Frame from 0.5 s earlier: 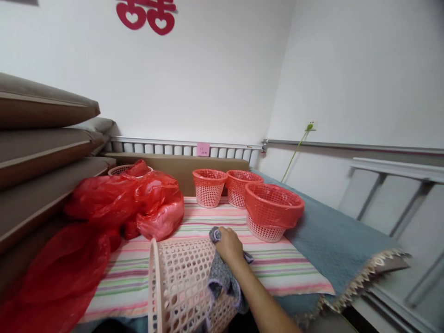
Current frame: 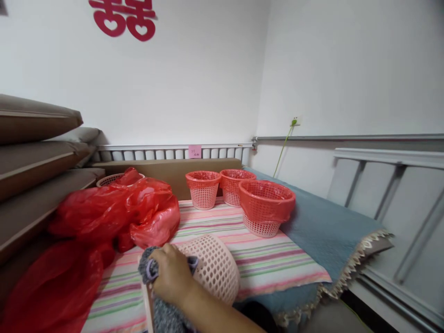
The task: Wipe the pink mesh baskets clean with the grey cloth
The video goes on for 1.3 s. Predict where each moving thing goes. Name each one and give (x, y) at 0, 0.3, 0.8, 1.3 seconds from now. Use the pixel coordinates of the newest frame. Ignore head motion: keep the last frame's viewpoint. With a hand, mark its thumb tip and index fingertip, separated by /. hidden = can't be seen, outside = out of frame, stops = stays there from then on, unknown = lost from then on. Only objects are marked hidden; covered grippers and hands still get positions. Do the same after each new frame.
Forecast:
pink mesh basket with label: hidden hidden (182, 297) (198, 291)
grey cloth with purple trim: (161, 291) (225, 272) (223, 286) (155, 307)
right hand: (154, 275)/(151, 260) (221, 241)/(216, 234) (220, 252)/(215, 242) (156, 294)/(144, 277)

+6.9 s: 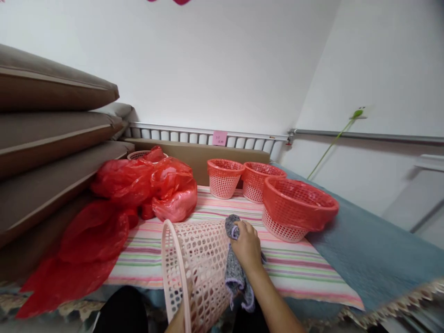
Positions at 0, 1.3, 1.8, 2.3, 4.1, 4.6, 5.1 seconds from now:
pink mesh basket with label: (198, 270) hidden hidden (186, 262) hidden hidden (191, 273)
grey cloth with purple trim: (236, 264) (222, 257) (177, 273) (223, 251) (160, 271) (231, 261) (233, 269)
right hand: (237, 236)/(234, 223) (226, 235)/(221, 223) (175, 274)/(168, 256) (229, 229)/(223, 218) (161, 276)/(154, 256) (233, 237)/(226, 225) (238, 242)/(233, 228)

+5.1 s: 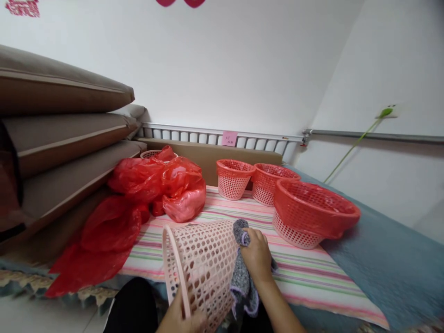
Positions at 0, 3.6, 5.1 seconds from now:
pink mesh basket with label: (203, 270) (204, 277) (216, 276)
grey cloth with purple trim: (243, 271) (250, 282) (223, 289)
left hand: (203, 293)/(204, 266) outside/(216, 295) (199, 286)/(205, 268)
right hand: (248, 244)/(242, 230) (243, 261)/(226, 235) (223, 307)/(203, 270)

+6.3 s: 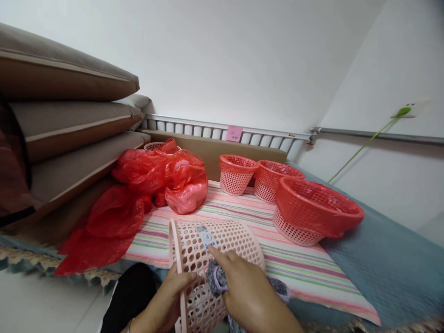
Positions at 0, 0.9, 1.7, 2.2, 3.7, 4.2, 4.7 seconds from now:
pink mesh basket with label: (212, 265) (213, 266) (205, 265) (205, 267) (217, 209) (219, 212) hidden
grey cloth with purple trim: (228, 284) (227, 284) (241, 271) (249, 270) hidden hidden hidden
left hand: (200, 271)/(201, 243) (202, 273)/(202, 246) (200, 282)/(202, 249) (205, 282)/(209, 253) (225, 230)/(227, 231) (210, 229)/(207, 231) unknown
right hand: (235, 289)/(209, 247) (232, 291)/(208, 251) (245, 246)/(237, 220) (245, 237)/(239, 216) unknown

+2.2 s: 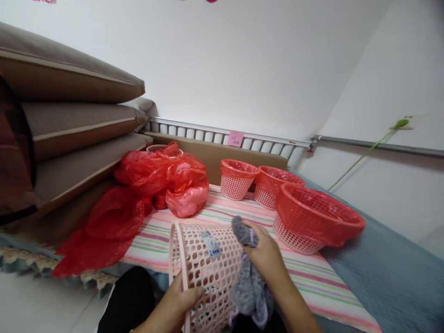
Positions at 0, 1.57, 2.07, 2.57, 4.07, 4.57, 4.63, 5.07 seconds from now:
pink mesh basket with label: (207, 273) (218, 214) (220, 217) hidden hidden (158, 274) (159, 273) (155, 263)
grey cloth with purple trim: (250, 277) hidden hidden hidden hidden (150, 293) (151, 290) (155, 281)
left hand: (207, 288)/(210, 258) (226, 235)/(228, 236) (211, 234)/(208, 236) unknown

